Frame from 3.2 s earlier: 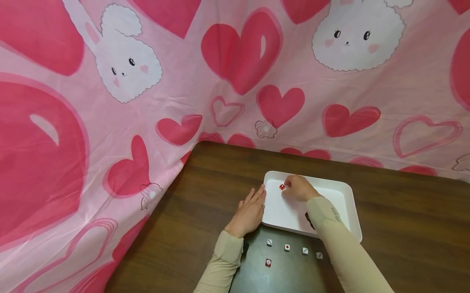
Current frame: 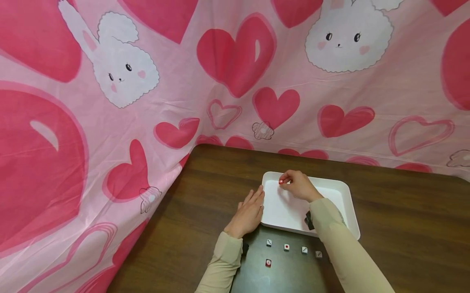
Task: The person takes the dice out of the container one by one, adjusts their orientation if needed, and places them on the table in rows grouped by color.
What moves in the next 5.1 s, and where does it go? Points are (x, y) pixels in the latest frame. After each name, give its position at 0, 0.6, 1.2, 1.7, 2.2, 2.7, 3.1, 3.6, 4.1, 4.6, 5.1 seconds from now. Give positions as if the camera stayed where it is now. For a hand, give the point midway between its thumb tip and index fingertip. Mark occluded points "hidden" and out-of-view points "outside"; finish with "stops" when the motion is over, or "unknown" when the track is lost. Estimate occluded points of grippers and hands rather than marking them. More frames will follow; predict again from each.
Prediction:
red die: (281, 181) (283, 181) (286, 182) (289, 185) (293, 188) (297, 196) (296, 202) (299, 211) (298, 222) (298, 234) (295, 247)
right hand: (281, 184) (283, 184) (286, 186) (290, 188) (293, 193) (297, 200) (297, 208) (299, 217) (298, 228) (297, 240) (294, 253)

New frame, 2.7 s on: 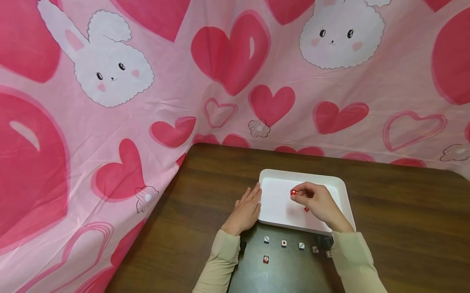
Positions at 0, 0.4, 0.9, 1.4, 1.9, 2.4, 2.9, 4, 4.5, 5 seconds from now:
red die: (293, 193) (292, 199) (295, 208) (294, 219) (294, 231) (291, 243) (286, 254) (285, 262) stops
right hand: (293, 197) (293, 204) (295, 213) (294, 225) (294, 237) (291, 249) (287, 260) (286, 269) stops

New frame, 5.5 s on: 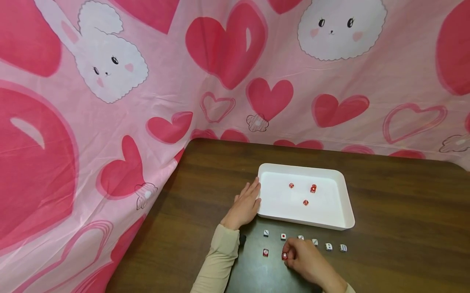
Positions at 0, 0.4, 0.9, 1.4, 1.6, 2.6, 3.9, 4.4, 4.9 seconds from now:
right hand: (287, 264) (286, 264) (287, 265) (285, 263) (284, 259) (299, 196) (297, 176) (294, 185) (293, 188)

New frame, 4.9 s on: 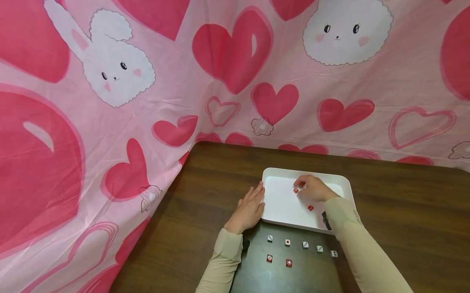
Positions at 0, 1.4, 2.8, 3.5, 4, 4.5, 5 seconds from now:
red die: (296, 190) (296, 192) (298, 185) (303, 180) (305, 180) (313, 181) (317, 187)
right hand: (298, 192) (298, 195) (298, 188) (303, 182) (305, 183) (313, 184) (317, 190)

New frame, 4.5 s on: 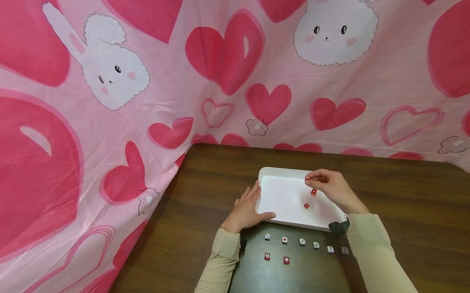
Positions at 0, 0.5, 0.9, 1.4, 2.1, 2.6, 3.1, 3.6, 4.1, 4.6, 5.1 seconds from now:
red die: (307, 178) (311, 184) (315, 189) (318, 199) (314, 218) (315, 226) (309, 238) (309, 249) (307, 257) (305, 259) (304, 260)
right hand: (307, 181) (311, 187) (315, 193) (317, 203) (315, 223) (314, 232) (309, 244) (310, 255) (308, 263) (307, 265) (306, 267)

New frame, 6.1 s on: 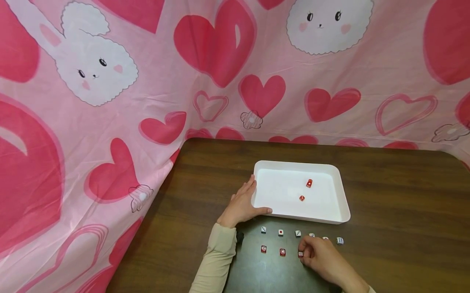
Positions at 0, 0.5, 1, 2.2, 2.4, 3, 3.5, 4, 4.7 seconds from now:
right hand: (302, 260) (302, 262) (305, 247) (308, 196) (307, 200) stops

